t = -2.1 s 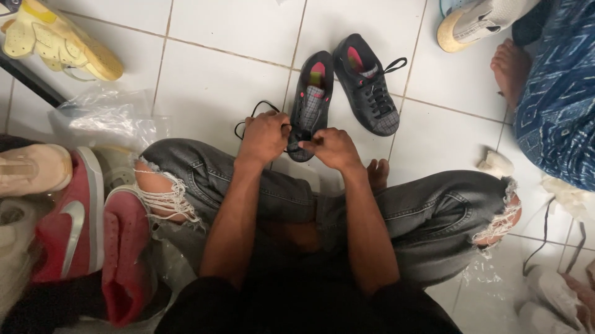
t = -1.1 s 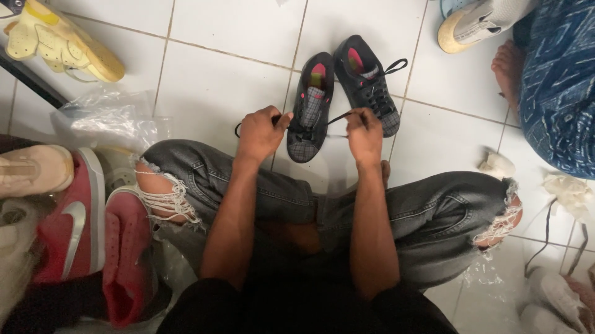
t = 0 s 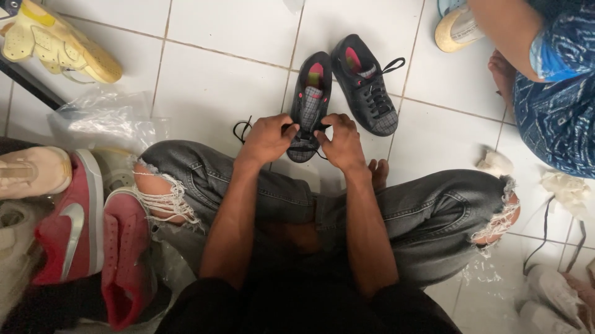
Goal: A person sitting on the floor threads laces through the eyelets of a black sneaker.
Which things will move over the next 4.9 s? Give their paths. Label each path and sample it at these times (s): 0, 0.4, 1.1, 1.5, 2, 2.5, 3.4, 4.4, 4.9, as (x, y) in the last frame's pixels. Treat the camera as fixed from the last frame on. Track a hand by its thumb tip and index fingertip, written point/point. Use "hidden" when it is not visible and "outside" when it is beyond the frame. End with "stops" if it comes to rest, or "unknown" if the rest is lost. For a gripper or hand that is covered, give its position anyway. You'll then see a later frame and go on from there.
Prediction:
left hand: (295, 125)/(288, 136) (302, 118)/(296, 128) (279, 101)/(280, 116) (301, 119)/(302, 131) (295, 111)/(293, 125) (305, 122)/(302, 131) (296, 117)/(293, 125) (287, 119)/(286, 124) (284, 123)/(285, 123)
right hand: (317, 132)/(324, 121) (300, 131)/(298, 119) (313, 132)/(314, 131) (311, 127)/(303, 107) (321, 124)/(318, 124) (323, 123)/(320, 108) (337, 131)/(336, 126) (315, 125)/(311, 122) (312, 131)/(307, 125)

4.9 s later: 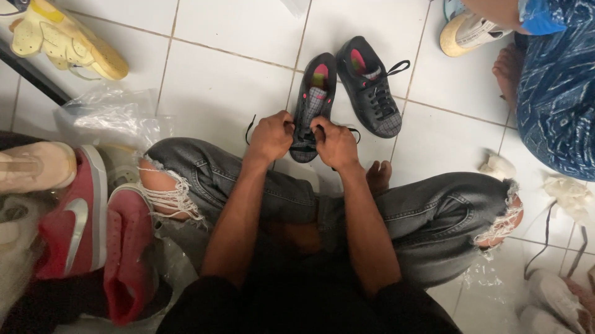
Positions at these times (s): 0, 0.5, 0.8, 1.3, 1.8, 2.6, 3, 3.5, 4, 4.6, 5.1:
left hand: (289, 123)/(291, 123) (289, 126)/(290, 124) (290, 131)/(290, 127) (293, 131)/(292, 128) (296, 132)/(292, 127) (296, 131)/(293, 128) (297, 133)/(292, 128) (299, 133)/(299, 130) (293, 122)/(292, 121) (294, 120)/(290, 123) (299, 116)/(298, 126)

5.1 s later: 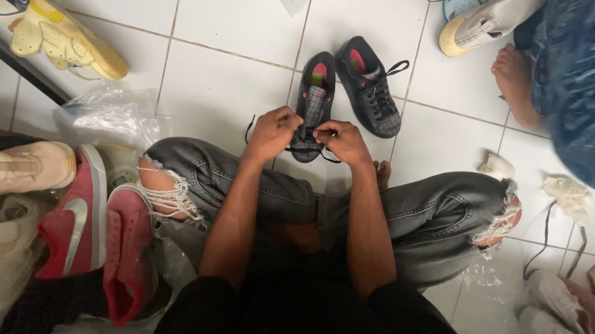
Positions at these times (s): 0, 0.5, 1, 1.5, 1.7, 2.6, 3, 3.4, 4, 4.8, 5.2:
left hand: (297, 115)/(297, 125) (299, 116)/(286, 113) (294, 114)/(297, 128) (296, 135)/(292, 135) (300, 129)/(293, 130) (292, 108)/(284, 124) (297, 136)/(290, 125) (287, 129)/(286, 129) (280, 127)/(288, 130) (282, 125)/(284, 127) (289, 126)/(292, 130)
right hand: (316, 134)/(315, 133) (318, 132)/(315, 129) (318, 134)/(315, 130) (318, 131)/(315, 127) (318, 132)/(315, 128) (316, 129)/(315, 123) (314, 135)/(310, 125) (324, 128)/(316, 121) (323, 140)/(325, 133) (320, 142)/(321, 131) (320, 141)/(320, 136)

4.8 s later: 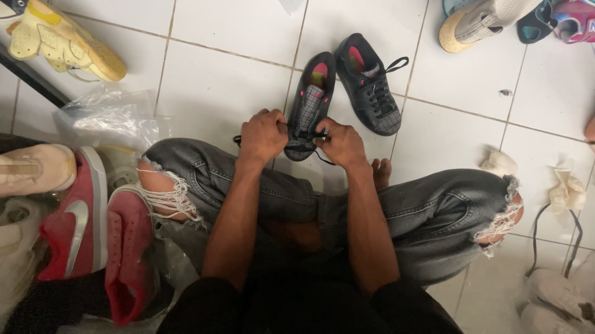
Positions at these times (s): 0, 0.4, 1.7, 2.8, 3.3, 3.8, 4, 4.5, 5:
black shoelace: (302, 136) (302, 138) (302, 137) (316, 125) (327, 134) (325, 135) (319, 129) (288, 133) (299, 113)
left hand: (280, 124)/(283, 126) (287, 125)/(291, 128) (282, 124)/(286, 128) (308, 127)/(309, 123) (325, 136)/(328, 138) (324, 137)/(329, 139) (303, 120)/(301, 133) (293, 134)/(299, 113) (268, 113)/(268, 124)
right hand: (319, 140)/(320, 129) (319, 139)/(319, 134) (321, 139)/(323, 136) (342, 119)/(344, 113) (331, 135)/(333, 129) (323, 137)/(325, 131) (331, 128)/(333, 121) (296, 137)/(294, 131) (330, 114)/(329, 106)

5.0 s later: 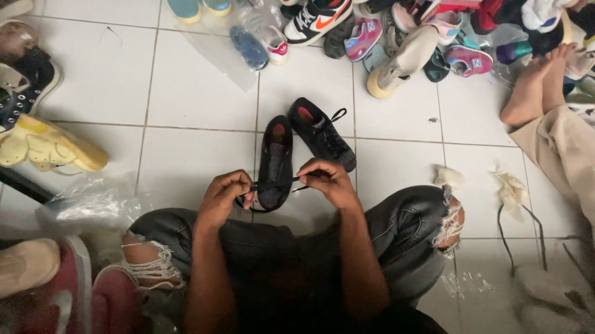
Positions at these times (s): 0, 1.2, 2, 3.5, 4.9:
black sneaker with pink lining: (275, 162) (275, 162) (275, 162) (289, 165) (284, 163)
black shoelace: (274, 183) (289, 182) (292, 182) (284, 180) (284, 186)
left hand: (249, 185)/(250, 194) (285, 183)/(290, 180) (291, 183)/(293, 178) (278, 184)/(283, 180) (279, 186)/(284, 187)
right hand: (300, 180)/(298, 174) (293, 183)/(291, 176) (297, 181)/(298, 175) (289, 174)/(297, 177) (290, 188)/(292, 184)

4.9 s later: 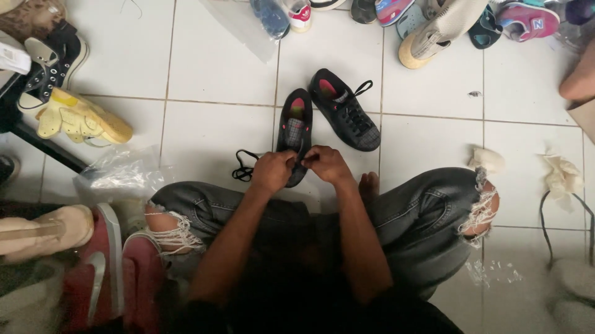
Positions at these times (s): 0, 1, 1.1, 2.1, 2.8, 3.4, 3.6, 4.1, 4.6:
left hand: (289, 161)/(295, 162) (284, 149)/(287, 148) (283, 147)/(287, 146) (281, 142)/(282, 136) (295, 151)/(295, 139) (299, 161)/(300, 143) (299, 163)/(299, 142) (302, 166)/(305, 141) (295, 162)/(301, 139)
right hand: (302, 163)/(304, 159) (327, 135)/(325, 140) (326, 139)/(324, 144) (318, 145)/(314, 154) (310, 164)/(312, 162) (319, 144)/(313, 151) (323, 140)/(319, 149) (310, 162)/(312, 162) (316, 157)/(320, 162)

